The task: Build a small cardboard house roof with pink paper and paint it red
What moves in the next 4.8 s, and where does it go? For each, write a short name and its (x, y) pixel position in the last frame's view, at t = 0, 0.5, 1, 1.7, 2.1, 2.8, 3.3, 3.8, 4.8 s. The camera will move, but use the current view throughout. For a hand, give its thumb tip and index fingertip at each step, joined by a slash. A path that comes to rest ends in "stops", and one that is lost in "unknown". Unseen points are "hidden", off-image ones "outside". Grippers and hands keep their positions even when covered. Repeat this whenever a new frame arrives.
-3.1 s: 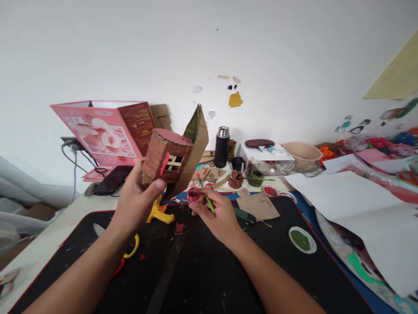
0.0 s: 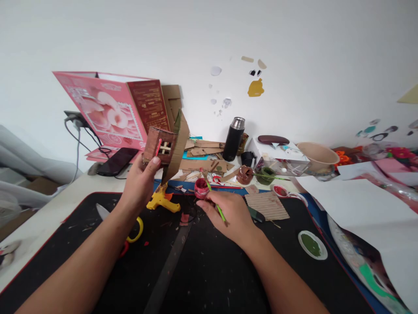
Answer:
small cardboard house: (167, 148) (172, 153) (177, 158) (184, 165) stops
green paintbrush: (216, 202) (229, 195) (247, 190) (243, 193) (233, 193) (233, 191) (236, 189) (232, 189) (238, 186)
right hand: (198, 202)/(202, 206) (217, 186)/(207, 189) (255, 176)/(221, 178) (250, 178)/(219, 185) (231, 182)/(216, 193) (232, 178)/(217, 188) (236, 174)/(222, 184) (231, 176)/(218, 187) (238, 173)/(224, 183)

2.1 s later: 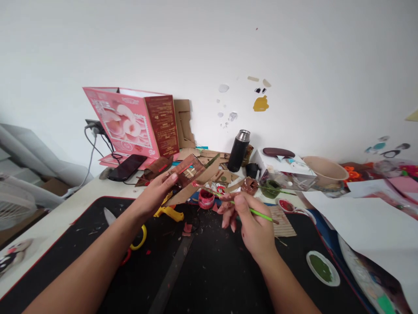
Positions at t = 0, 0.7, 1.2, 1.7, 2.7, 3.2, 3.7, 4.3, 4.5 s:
green paintbrush: (238, 204) (237, 203) (241, 200) (237, 200) (242, 197) (247, 196) (244, 197) (249, 195) (252, 195)
right hand: (236, 194)/(221, 203) (237, 189)/(222, 199) (241, 186)/(227, 195) (236, 188)/(223, 198) (243, 185)/(229, 194) (249, 182)/(234, 190) (245, 184)/(231, 193) (250, 182)/(235, 189) (254, 181)/(238, 186)

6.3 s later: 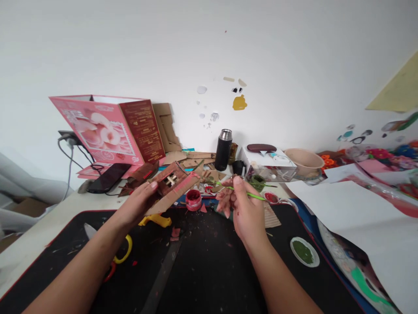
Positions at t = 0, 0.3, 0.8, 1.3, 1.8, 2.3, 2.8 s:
green paintbrush: (234, 189) (240, 187) (234, 188) (241, 186) stops
left hand: (158, 179)/(172, 175) (158, 181)/(172, 177) (158, 180)/(171, 177) (157, 182)/(172, 176) (159, 182)/(170, 180) (157, 182)/(169, 185) (158, 181)/(174, 179)
right hand: (236, 176)/(223, 185) (238, 173)/(228, 180) (238, 174)/(224, 184) (248, 170)/(232, 180) stops

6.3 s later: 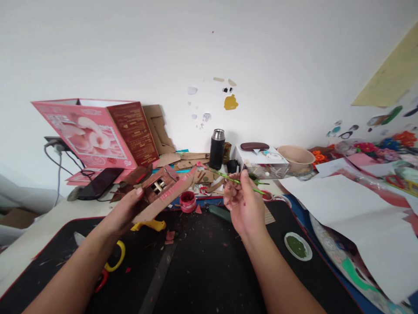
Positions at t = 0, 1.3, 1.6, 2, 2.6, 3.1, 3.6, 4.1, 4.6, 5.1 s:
green paintbrush: (236, 181) (232, 186) (231, 187) (219, 192) (222, 190) (230, 188) (230, 188) (218, 193) (214, 197) (212, 198)
right hand: (243, 167)/(230, 178) (236, 170)/(224, 182) (233, 172)/(223, 183) (225, 177)/(214, 191) (227, 175)/(215, 189) (235, 172)/(223, 183) (233, 172)/(222, 183) (222, 178)/(211, 192) (216, 183)/(205, 197) (213, 184)/(204, 197)

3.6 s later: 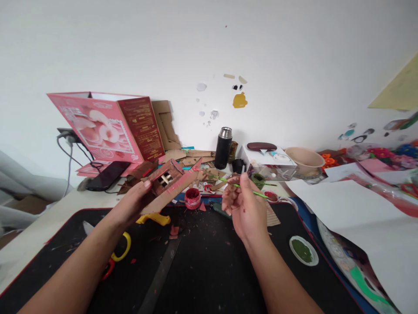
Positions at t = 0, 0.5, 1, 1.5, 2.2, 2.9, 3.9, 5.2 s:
green paintbrush: (238, 187) (226, 191) (222, 195) (219, 196) (217, 199) (216, 199) (217, 199) (202, 205)
right hand: (243, 170)/(230, 182) (231, 176)/(219, 190) (224, 181)/(212, 195) (222, 182)/(211, 195) (218, 186)/(208, 198) (215, 186)/(206, 197) (216, 187)/(206, 197) (201, 193)/(194, 207)

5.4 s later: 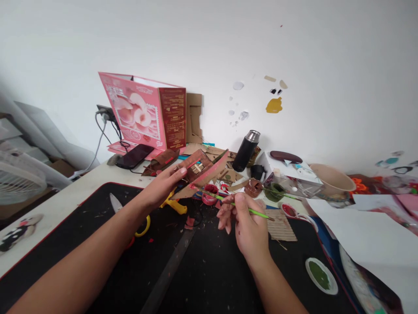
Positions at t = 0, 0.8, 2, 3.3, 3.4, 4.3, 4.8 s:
green paintbrush: (234, 204) (232, 204) (228, 207) (234, 205) (236, 206) (230, 206) (223, 207)
left hand: (190, 167)/(199, 165) (190, 168)/(199, 165) (190, 168)/(199, 166) (190, 168)/(198, 166) (189, 167)/(198, 166) (189, 168)/(197, 166) (190, 171)/(195, 172)
right hand: (238, 192)/(223, 202) (236, 192)/(222, 203) (230, 195)/(217, 207) (237, 192)/(223, 202) (237, 192)/(223, 203) (234, 192)/(220, 202) (227, 195)/(213, 206)

